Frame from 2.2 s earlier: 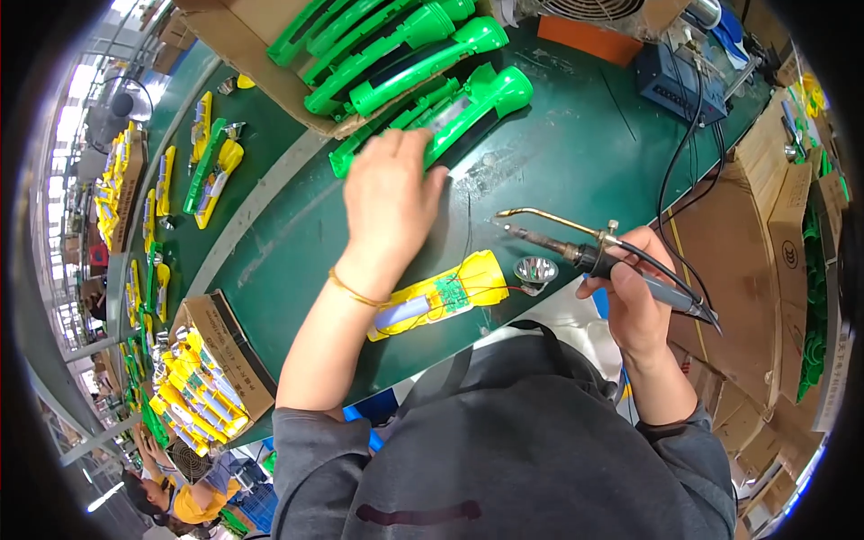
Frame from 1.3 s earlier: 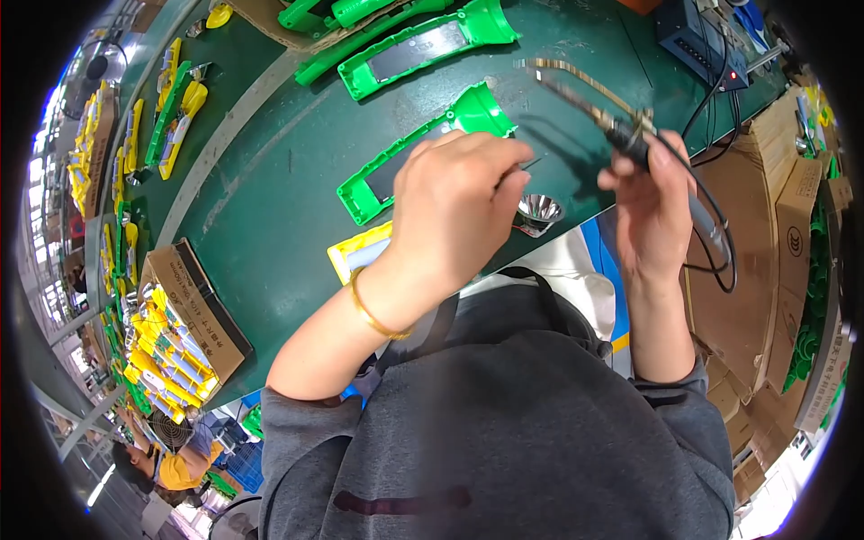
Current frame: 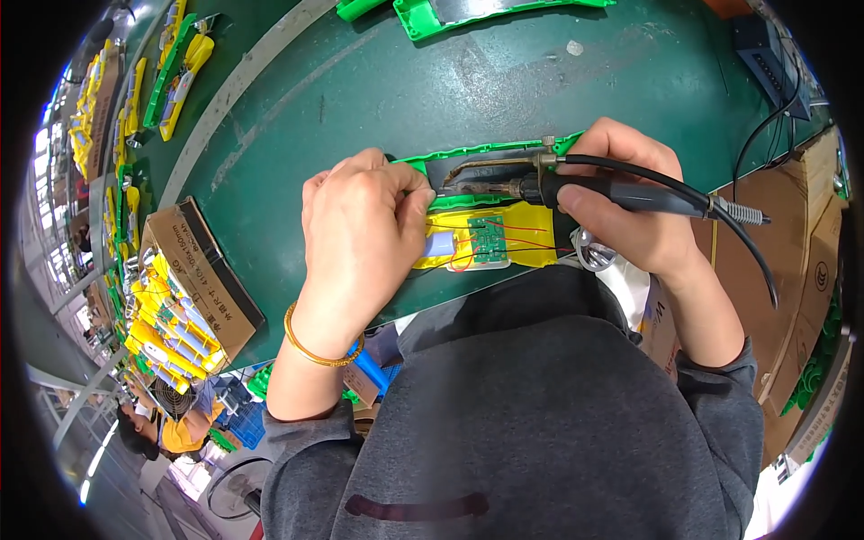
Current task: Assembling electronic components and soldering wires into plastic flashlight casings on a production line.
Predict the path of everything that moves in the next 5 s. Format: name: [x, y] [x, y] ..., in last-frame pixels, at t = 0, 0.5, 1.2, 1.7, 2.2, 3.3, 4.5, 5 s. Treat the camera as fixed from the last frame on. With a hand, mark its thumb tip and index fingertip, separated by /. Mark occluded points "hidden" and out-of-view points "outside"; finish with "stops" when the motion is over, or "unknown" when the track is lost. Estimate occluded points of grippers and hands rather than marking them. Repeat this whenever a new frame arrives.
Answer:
soldering iron with solder feed tube: [551, 188] [555, 186] [628, 164] [637, 142] [608, 133] [692, 177] [683, 149] [687, 156]
left hand: [415, 194]/[412, 196] [426, 192]/[419, 194] [429, 182]/[422, 98] [516, 233]/[527, 209] [549, 209]/[553, 198] [556, 178]/[550, 185] [564, 172]/[562, 172] [576, 172]/[578, 167]
right hand: [562, 192]/[576, 181] [570, 195]/[582, 180] [652, 173]/[653, 161] [668, 142]/[652, 138] [642, 134]/[631, 136] [704, 185]/[711, 174] [703, 159]/[710, 148] [710, 181]/[714, 155]

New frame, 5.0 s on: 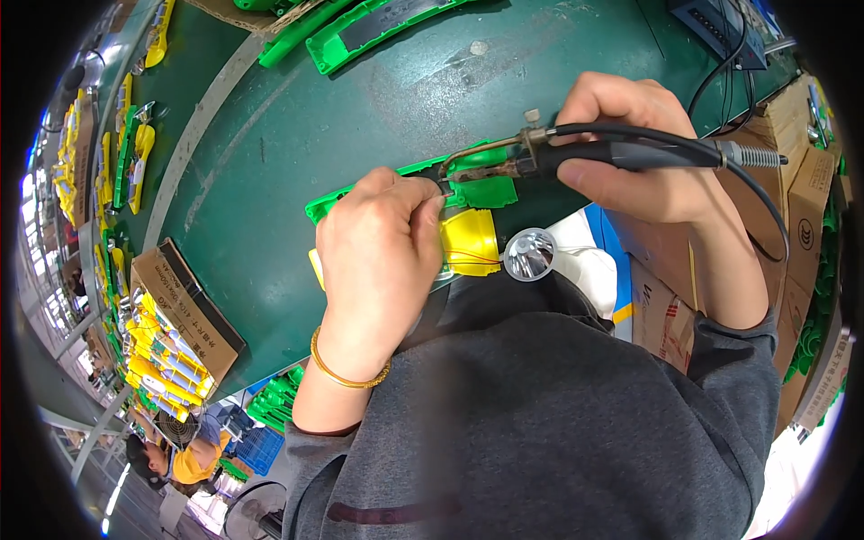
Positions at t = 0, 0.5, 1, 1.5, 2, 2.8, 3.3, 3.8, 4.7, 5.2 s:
soldering iron with solder feed tube: [537, 161] [547, 161] [546, 151] [558, 143] [611, 107] [606, 104] [609, 97] [633, 121] [621, 110] [634, 111]
green flashlight casing half: [419, 181] [419, 181] [419, 181] [419, 181] [419, 181] [445, 179] [442, 197] [170, 65] [150, 89] [150, 89]
yellow flashlight casing with circuit board and reflector: [451, 246] [451, 246] [451, 246] [451, 246] [451, 246] [451, 246] [464, 239] [202, 57] [162, 101] [162, 101]
yellow flashlight casing with circuit board and reflector: hidden hidden hidden hidden hidden hidden hidden hidden [163, 332] [404, 215]
left hand: [429, 202]/[430, 197] [432, 193]/[429, 188] [436, 190]/[431, 187] [440, 190]/[436, 186] [451, 182]/[447, 185] [395, 199]/[385, 168] [388, 276]/[386, 223] [187, 98]/[160, 81] [186, 338]/[170, 353] [392, 258]/[378, 196]
right hand: [570, 182]/[577, 151] [574, 178]/[579, 150] [578, 161]/[586, 139] [592, 149]/[595, 130] [646, 104]/[624, 100] [636, 102]/[620, 108] [636, 95]/[623, 94] [657, 118]/[643, 110] [644, 113]/[626, 106] [674, 122]/[644, 101]

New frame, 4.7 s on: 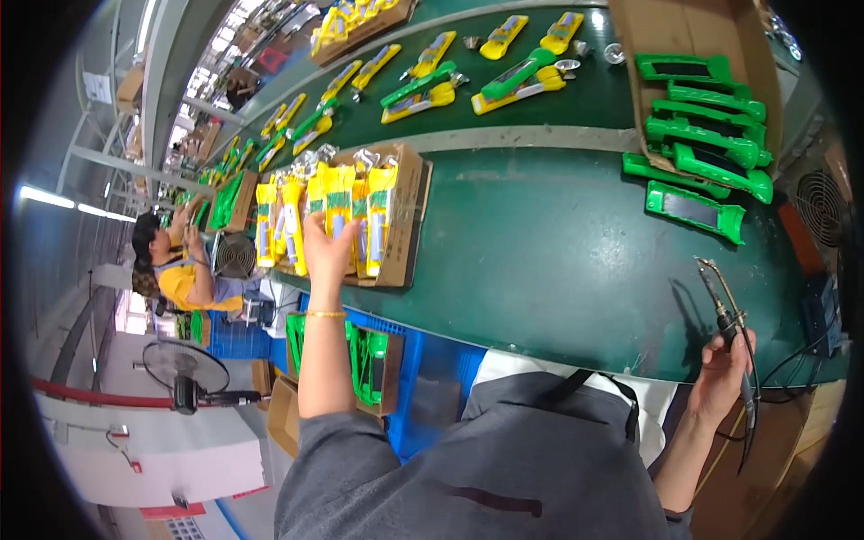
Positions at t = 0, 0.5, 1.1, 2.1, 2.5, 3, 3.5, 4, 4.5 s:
soldering iron with solder feed tube: [730, 331] [736, 329] [673, 287] [666, 371] [668, 369] [680, 295] [709, 331] [709, 354] [689, 354]
yellow flashlight casing with circuit board and reflector: [339, 202] [610, 303] [641, 302] [637, 302] [636, 302] [659, 306] [648, 301] [648, 304] [648, 308]
left hand: [352, 226]/[324, 218] [582, 320]/[603, 284] [607, 335]/[630, 310] [618, 314]/[622, 309] [618, 313]/[621, 311] [622, 314]/[622, 307] [622, 319]/[632, 312] [628, 315]/[630, 311] unknown
right hand: [740, 338]/[734, 330] [750, 341]/[743, 327] [688, 298]/[684, 291] [667, 386]/[679, 381] [671, 384]/[684, 377] [687, 313]/[688, 303] [709, 345]/[721, 330] [717, 365]/[725, 357] [696, 367]/[706, 359]

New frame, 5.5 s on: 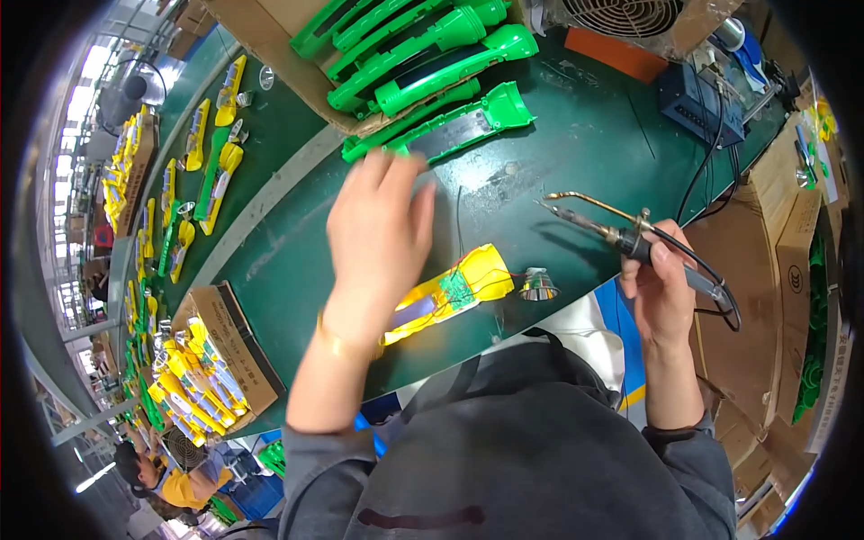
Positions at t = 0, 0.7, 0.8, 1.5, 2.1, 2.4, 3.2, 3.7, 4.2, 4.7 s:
soldering iron with solder feed tube: [635, 247] [618, 210] [617, 206] [533, 232] [495, 258] [494, 258] [554, 216] [541, 215] [521, 244] [530, 247]
green flashlight casing half: [456, 132] [456, 132] [456, 132] [456, 132] [456, 132] [456, 132] [469, 249] [475, 245] [485, 244] [485, 244]
left hand: [424, 198]/[420, 185] [507, 233]/[501, 223] [515, 233]/[511, 221] [400, 293]/[399, 291] [411, 276]/[408, 281] [412, 276]/[409, 280] [402, 271]/[395, 266] [413, 268]/[409, 257] [421, 273]/[420, 268] [436, 269]/[432, 267]
right hand: [653, 249]/[640, 241] [647, 212]/[625, 203] [649, 209]/[626, 199] [552, 230]/[547, 224] [512, 257]/[515, 246] [510, 257]/[512, 246] [575, 209]/[567, 208] [565, 207]/[553, 201] [539, 242]/[540, 233] [545, 246]/[549, 236]

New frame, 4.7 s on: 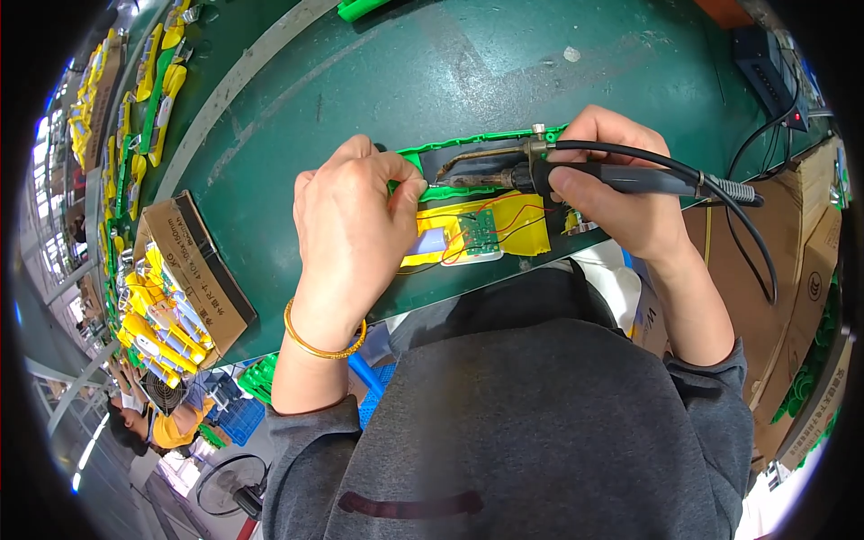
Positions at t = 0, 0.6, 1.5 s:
soldering iron with solder feed tube: [533, 175] [535, 175] [631, 147]
left hand: [408, 187]/[403, 184] [417, 185]/[412, 182] [419, 175]/[418, 172]
right hand: [553, 178]/[560, 166] [555, 177]/[562, 165] [653, 148]/[651, 142]

